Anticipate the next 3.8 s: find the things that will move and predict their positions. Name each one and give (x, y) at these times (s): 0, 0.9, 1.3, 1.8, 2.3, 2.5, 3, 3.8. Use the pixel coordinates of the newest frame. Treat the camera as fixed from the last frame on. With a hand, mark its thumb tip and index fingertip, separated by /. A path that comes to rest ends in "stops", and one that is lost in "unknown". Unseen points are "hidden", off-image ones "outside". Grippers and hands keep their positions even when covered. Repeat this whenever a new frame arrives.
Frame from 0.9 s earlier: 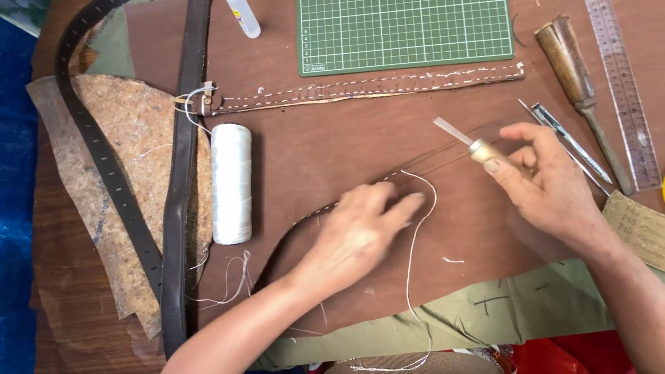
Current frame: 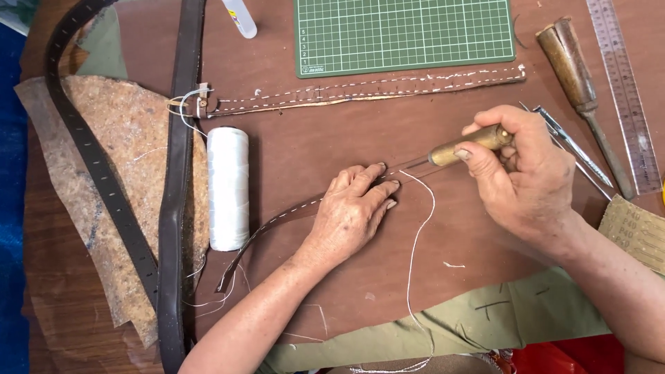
wooden-handled awl: (459, 149) (421, 163) (417, 160) (423, 154) (427, 160) (425, 157) (421, 148) (471, 136)
wooden mallet: (582, 98) (582, 98) (582, 98) (586, 84) (477, 143) (461, 154) (544, 100) (510, 98)
left hand: (391, 199)/(393, 184) (394, 197)/(393, 173) (416, 168)/(401, 178) (435, 173)/(423, 166) (439, 181)/(433, 162) (438, 184)/(382, 192) (433, 172)/(424, 159) (395, 173)/(395, 175)
right hand: (465, 144)/(483, 123) (419, 181)/(420, 148) (409, 178)/(408, 130) (575, 102)/(596, 98) (503, 185)/(508, 121) (488, 203)/(515, 169) (529, 123)/(551, 92) (503, 89)/(513, 105)

